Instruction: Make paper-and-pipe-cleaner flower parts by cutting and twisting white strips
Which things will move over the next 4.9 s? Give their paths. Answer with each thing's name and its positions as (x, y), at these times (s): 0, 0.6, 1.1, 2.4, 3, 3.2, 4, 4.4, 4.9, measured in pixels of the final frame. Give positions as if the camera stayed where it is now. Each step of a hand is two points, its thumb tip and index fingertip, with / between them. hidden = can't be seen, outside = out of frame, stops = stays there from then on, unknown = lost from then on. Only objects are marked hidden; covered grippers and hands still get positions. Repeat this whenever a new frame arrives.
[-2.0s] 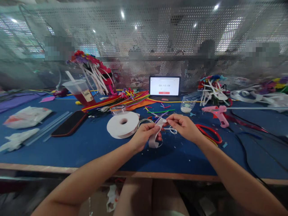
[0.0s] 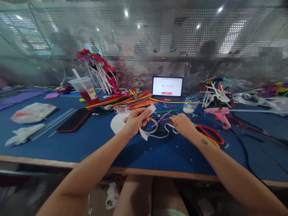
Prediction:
wide white ribbon strip: (146, 120) (143, 120) (142, 121) (145, 122) (139, 119) (138, 120) (142, 125) stops
yellow and red scissors: (206, 134) (206, 134) (206, 134) (203, 113) (173, 132) stops
left hand: (151, 111)/(151, 115) (148, 109)/(147, 114) (147, 109)/(147, 113) (151, 112)/(150, 115) (143, 108)/(142, 110) (143, 108)/(143, 111) (149, 112)/(147, 116) stops
right hand: (174, 122)/(168, 119) (188, 125)/(181, 122) (168, 102)/(176, 107) (197, 121)/(199, 118) (172, 145)/(168, 139) (172, 148)/(168, 141) (168, 143)/(174, 145) (168, 142)/(175, 145) (168, 141)/(175, 143)

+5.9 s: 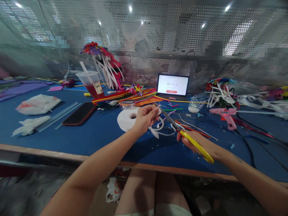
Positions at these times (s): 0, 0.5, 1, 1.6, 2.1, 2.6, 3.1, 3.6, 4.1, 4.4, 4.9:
wide white ribbon strip: (153, 123) (153, 124) (153, 124) (144, 105) (147, 103) (160, 114) (155, 114) (156, 115) (159, 117) (157, 111) (158, 112)
yellow and red scissors: (184, 133) (185, 133) (184, 130) (196, 117) (196, 114) (179, 112) (188, 110) (198, 119) (201, 124) stops
left hand: (161, 108)/(158, 114) (161, 109)/(159, 114) (161, 109)/(159, 114) (147, 98)/(147, 95) (147, 97)/(144, 96) (161, 108)/(159, 109) (154, 104)/(151, 106) (157, 106)/(153, 108) (158, 108)/(155, 110) (158, 108)/(155, 109) (160, 111)/(157, 111)
right hand: (181, 140)/(180, 142) (181, 139)/(185, 144) (181, 136)/(182, 141) (192, 121)/(196, 124) (192, 117)/(199, 117) (166, 123)/(174, 118) (184, 115)/(188, 113) (197, 120)/(200, 119) (179, 113)/(180, 113) (157, 117)/(158, 117) (158, 119)/(160, 120)

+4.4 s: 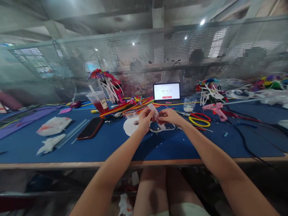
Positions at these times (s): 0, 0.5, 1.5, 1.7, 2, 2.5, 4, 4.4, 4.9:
wide white ribbon strip: (156, 114) (157, 115) (157, 115) (157, 115) (157, 116) (157, 116) (162, 122) (165, 117) (165, 117)
left hand: (156, 111)/(154, 113) (158, 113)/(156, 114) (157, 113)/(154, 112) (158, 113)/(154, 112) (158, 113)/(155, 113) (159, 114)/(158, 114) (166, 121)/(164, 120) (168, 122)/(166, 124) (169, 123)/(165, 124)
right hand: (157, 119)/(157, 119) (158, 120)/(159, 121) (157, 119)/(157, 118) (156, 121)/(156, 122) (155, 124)/(156, 122) (156, 124)/(156, 123) (160, 116)/(164, 117) (164, 112)/(167, 113) (164, 111)/(167, 113)

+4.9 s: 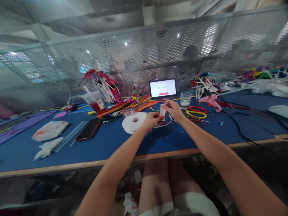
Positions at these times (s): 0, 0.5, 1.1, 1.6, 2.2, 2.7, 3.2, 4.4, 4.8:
right hand: (161, 105)/(164, 108) (161, 106)/(161, 109) (161, 110)/(161, 112) (163, 111)/(157, 110) (161, 110)/(157, 111) (160, 109)/(158, 109) (160, 108)/(157, 107) (160, 109)/(160, 109) (164, 107)/(158, 112)

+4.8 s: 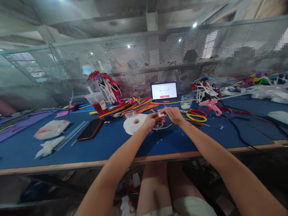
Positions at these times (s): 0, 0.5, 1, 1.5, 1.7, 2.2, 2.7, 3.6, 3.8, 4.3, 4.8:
right hand: (165, 109)/(159, 114) (163, 115)/(157, 115) (162, 117)/(156, 114) (162, 116)/(156, 114) (164, 110)/(158, 113) (162, 111)/(156, 109) (166, 105)/(163, 103) (162, 111)/(165, 116) stops

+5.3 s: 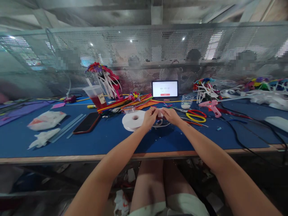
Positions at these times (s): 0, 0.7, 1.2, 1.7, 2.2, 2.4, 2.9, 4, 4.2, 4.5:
left hand: (161, 109)/(160, 113) (162, 111)/(162, 117) (160, 110)/(160, 116) (161, 111)/(161, 117) (160, 109)/(159, 115) (159, 108)/(158, 115) (161, 110)/(159, 115) (165, 111)/(164, 118) (165, 112)/(167, 119) (166, 112)/(168, 119)
right hand: (160, 110)/(162, 116) (162, 111)/(162, 115) (161, 111)/(161, 116) (161, 113)/(162, 115) (160, 113)/(161, 116) (159, 115)/(161, 119) (159, 116)/(162, 120) (163, 110)/(159, 111) (164, 111)/(159, 112) (164, 112)/(160, 112)

